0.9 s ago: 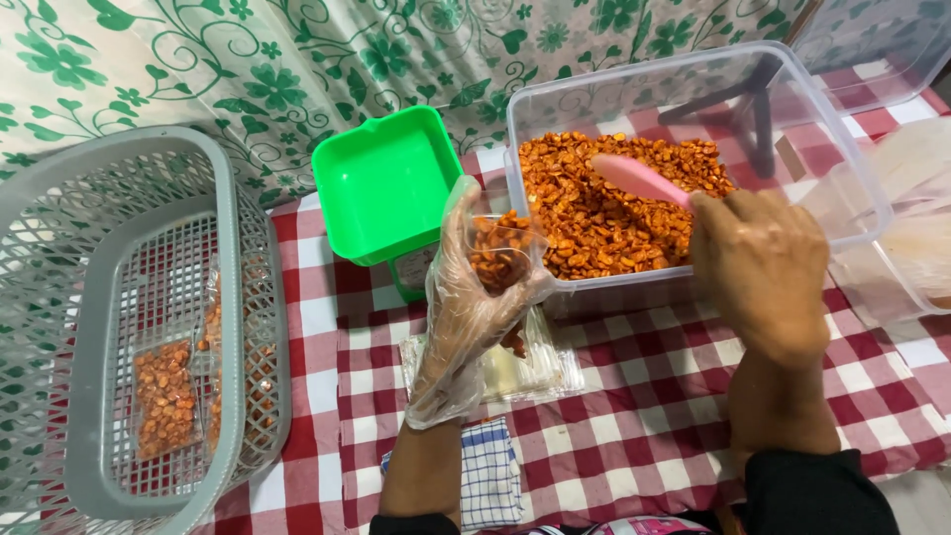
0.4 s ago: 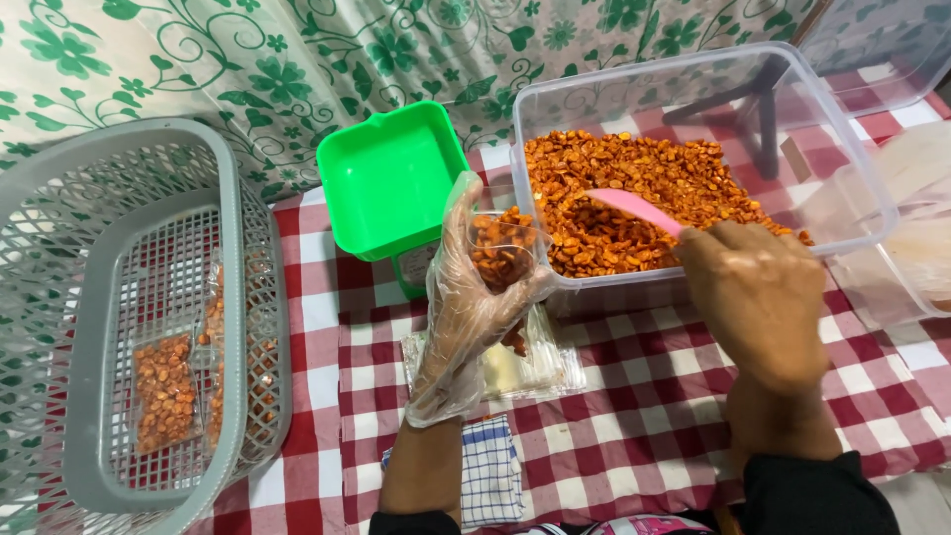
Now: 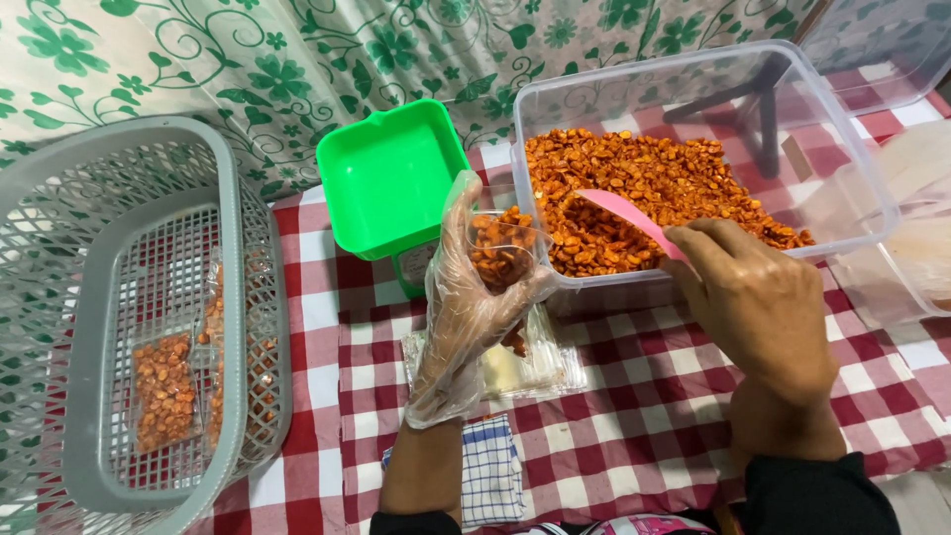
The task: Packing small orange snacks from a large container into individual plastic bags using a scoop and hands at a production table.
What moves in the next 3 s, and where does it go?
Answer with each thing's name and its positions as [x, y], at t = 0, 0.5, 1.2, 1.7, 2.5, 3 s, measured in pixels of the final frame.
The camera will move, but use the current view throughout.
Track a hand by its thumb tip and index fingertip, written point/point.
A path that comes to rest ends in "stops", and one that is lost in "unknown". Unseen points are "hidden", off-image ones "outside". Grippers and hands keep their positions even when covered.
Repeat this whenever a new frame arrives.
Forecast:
pink plastic scoop: [632, 217] [613, 235] [625, 223] stops
clear plastic bag of orange snacks: [502, 257] [503, 256] [501, 256] [510, 287] [520, 263] [485, 246]
left hand: [552, 276]/[470, 182] [551, 273]/[471, 183] [550, 274]/[461, 186] [573, 317]/[451, 221] [552, 304]/[522, 224] [521, 312]/[471, 201]
right hand: [664, 258]/[676, 235] [637, 321]/[630, 289] [610, 307]/[622, 248] [541, 370]/[581, 285] [504, 340]/[524, 284] [477, 314]/[488, 277]

